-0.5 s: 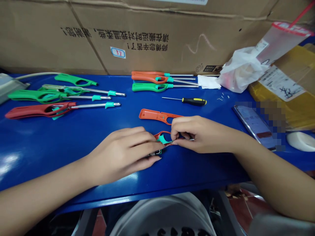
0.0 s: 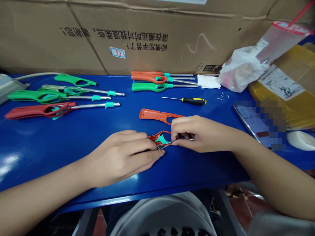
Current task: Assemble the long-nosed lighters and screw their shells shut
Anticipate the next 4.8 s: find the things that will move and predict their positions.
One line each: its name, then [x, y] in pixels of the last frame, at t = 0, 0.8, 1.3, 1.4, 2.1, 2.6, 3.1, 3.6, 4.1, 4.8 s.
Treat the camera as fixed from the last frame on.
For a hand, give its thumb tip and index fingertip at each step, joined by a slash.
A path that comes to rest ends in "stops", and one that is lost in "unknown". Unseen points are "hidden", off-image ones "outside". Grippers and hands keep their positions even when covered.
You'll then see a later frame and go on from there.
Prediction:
teal plastic trigger: [162, 139] [161, 142] [163, 131] [165, 126] [169, 142] [164, 141] [165, 143] [165, 142] [167, 143] [171, 141]
open orange lighter body with wiring: [157, 140] [156, 145] [159, 145] [161, 145] [156, 150] [156, 150] [156, 150] [156, 150] [158, 150] [159, 150]
left hand: [157, 157]/[164, 154] [158, 169]/[167, 167] [158, 162]/[166, 159] [156, 157]/[166, 154] [158, 141]/[161, 140] [158, 141]/[162, 140] [157, 144]/[161, 140] [157, 143]/[164, 141] [155, 150]/[166, 149] [155, 144]/[171, 143]
right hand: [177, 142]/[177, 146] [163, 147]/[161, 142] [164, 138]/[164, 131] [166, 133]/[166, 126] [173, 146]/[169, 141] [166, 148]/[165, 141] [168, 148]/[165, 144] [167, 147]/[163, 142] [175, 148]/[169, 145] [177, 147]/[172, 142]

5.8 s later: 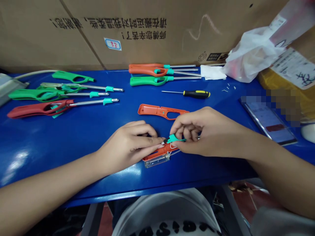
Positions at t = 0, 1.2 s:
left hand: [160, 146]/[167, 144] [163, 152]/[165, 140]

